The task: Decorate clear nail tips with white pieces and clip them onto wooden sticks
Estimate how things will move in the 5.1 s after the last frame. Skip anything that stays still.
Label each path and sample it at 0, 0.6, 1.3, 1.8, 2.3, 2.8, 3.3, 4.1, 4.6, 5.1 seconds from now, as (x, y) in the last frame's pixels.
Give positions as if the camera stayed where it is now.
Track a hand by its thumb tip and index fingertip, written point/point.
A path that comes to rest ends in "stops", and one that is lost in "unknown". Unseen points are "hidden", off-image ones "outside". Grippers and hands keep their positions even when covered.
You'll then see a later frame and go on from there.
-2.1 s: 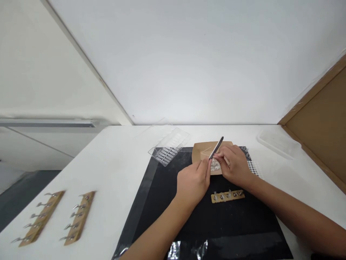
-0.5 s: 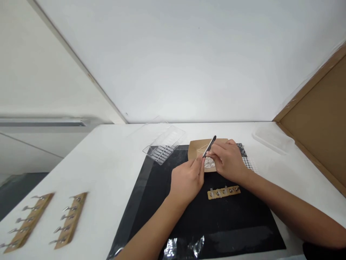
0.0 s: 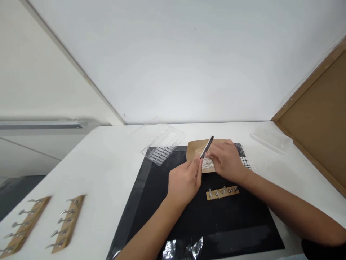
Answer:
black nail file: (207, 147) (207, 146) (208, 147) (206, 144) (186, 139) (182, 153) hidden hidden hidden hidden
clear nail tip: (205, 155) (209, 148) (206, 155) (215, 152) (214, 166) (213, 169) (224, 176) stops
left hand: (202, 160)/(202, 160) (202, 161)/(202, 159) (202, 161)/(202, 159) (198, 157)/(198, 148) (184, 153)/(180, 152) (178, 163)/(177, 171) (209, 169)/(212, 170) (228, 179)/(223, 176) (230, 178)/(222, 177) (231, 179)/(221, 179)
right hand: (210, 150)/(213, 157) (210, 147)/(215, 155) (211, 149)/(214, 157) (219, 150)/(223, 156) (222, 159)/(221, 167) (222, 164)/(226, 175) (229, 174)/(232, 182) (228, 178)/(234, 188) (224, 179)/(228, 175) (223, 181)/(224, 176)

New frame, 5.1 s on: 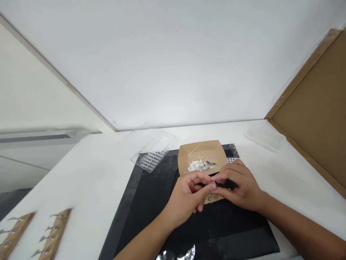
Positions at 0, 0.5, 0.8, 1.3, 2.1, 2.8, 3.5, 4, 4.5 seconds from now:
clear nail tip: (214, 183) (214, 183) (214, 184) (215, 186) (216, 192) (216, 192) (216, 193) (220, 196) (221, 196)
left hand: (219, 184)/(211, 184) (220, 185)/(210, 185) (219, 186)/(211, 186) (219, 186)/(210, 187) (212, 195)/(213, 194) (211, 194)/(213, 194) (213, 194)/(215, 195) (218, 201)/(220, 196) (220, 202)/(218, 199)
right hand: (213, 186)/(214, 181) (212, 187)/(221, 185) (213, 192)/(213, 178) (214, 191)/(216, 185) (226, 203)/(225, 191) (224, 205)/(224, 193) (224, 207)/(225, 194) (222, 204)/(224, 194) (222, 193)/(227, 193)

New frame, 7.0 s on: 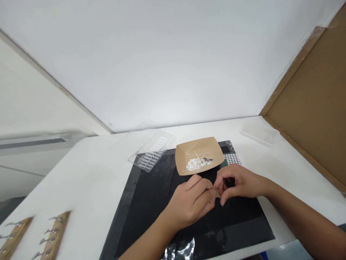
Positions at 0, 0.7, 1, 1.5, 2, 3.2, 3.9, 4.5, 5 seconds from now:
wooden stick with metal nail holders: (216, 194) (215, 192) (216, 193) (215, 193) (216, 193) (223, 190) (223, 190) (215, 193) (213, 194)
left hand: (212, 195)/(215, 194) (215, 194)/(216, 197) (216, 197)/(215, 200) (216, 199)/(213, 201) (216, 198)/(214, 201) (221, 198)/(222, 193) (219, 198)/(221, 195) (214, 195)/(218, 191) (182, 166)/(178, 177)
right hand: (221, 208)/(216, 195) (221, 201)/(220, 188) (223, 197)/(222, 186) (223, 200)/(224, 189) (223, 200)/(222, 190) (221, 199)/(225, 190) (221, 199)/(225, 190) (222, 198)/(224, 190) (222, 206)/(221, 188)

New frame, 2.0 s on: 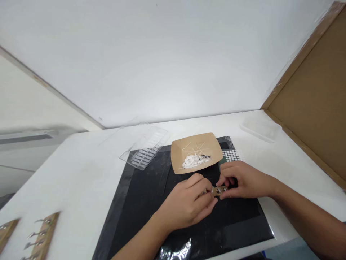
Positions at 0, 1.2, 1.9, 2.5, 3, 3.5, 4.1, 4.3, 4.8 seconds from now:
clear nail tip: hidden hidden hidden hidden (181, 191) (181, 191) (181, 191) (185, 190) (188, 190)
wooden stick with metal nail holders: (214, 192) (221, 189) (221, 189) (213, 192) (210, 193) stops
left hand: (214, 199)/(211, 202) (219, 199)/(221, 193) (217, 199)/(219, 195) (212, 196)/(216, 191) (177, 165)/(173, 177) (169, 181)/(167, 185) (181, 197)/(182, 190) (180, 190)/(179, 195) (186, 193)/(187, 193)
right hand: (221, 200)/(220, 189) (219, 199)/(223, 190) (218, 199)/(223, 190) (220, 198)/(222, 189) (220, 206)/(219, 187) (216, 191)/(216, 179) (216, 188)/(217, 181) stops

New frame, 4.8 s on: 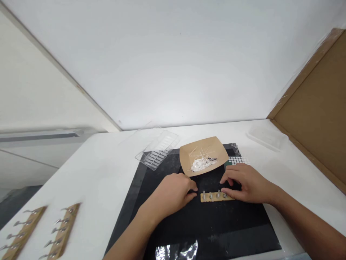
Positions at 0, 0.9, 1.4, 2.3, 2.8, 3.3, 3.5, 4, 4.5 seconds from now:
clear nail tip: (197, 191) hidden hidden hidden hidden hidden (207, 177) (217, 182) (220, 179)
left hand: (194, 194)/(195, 195) (186, 197)/(193, 202) (185, 195)/(192, 199) (190, 183)/(196, 187) (194, 182)/(200, 184) (200, 180)/(207, 183) (204, 179)/(209, 180) (216, 184)/(215, 184) (202, 172)/(188, 179)
right hand: (224, 191)/(225, 185) (224, 189)/(223, 184) (224, 186)/(225, 179) (225, 207)/(226, 191) (225, 208)/(228, 192) (225, 211)/(229, 190) (223, 195)/(225, 181) (220, 186)/(218, 181) (225, 179)/(224, 181)

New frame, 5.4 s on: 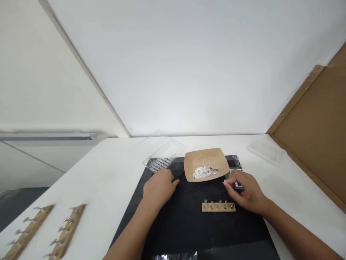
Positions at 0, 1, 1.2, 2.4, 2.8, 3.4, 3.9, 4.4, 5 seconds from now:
black nail file: hidden (193, 152) (197, 154) (201, 159) stops
clear nail tip: (223, 183) (221, 176) (217, 172) (205, 161) (205, 158) (201, 161) (202, 161) (202, 163) (204, 155)
left hand: (176, 180)/(171, 188) (188, 165)/(187, 158) (190, 166)/(191, 162) (196, 170)/(198, 165) (197, 170)/(200, 166) stops
right hand: (226, 185)/(230, 190) (223, 177)/(227, 183) (218, 171)/(222, 176) (206, 161)/(209, 165) (206, 159)/(210, 163) (203, 162)/(207, 166) (203, 161)/(208, 166) (203, 162)/(208, 166) (206, 158)/(211, 163)

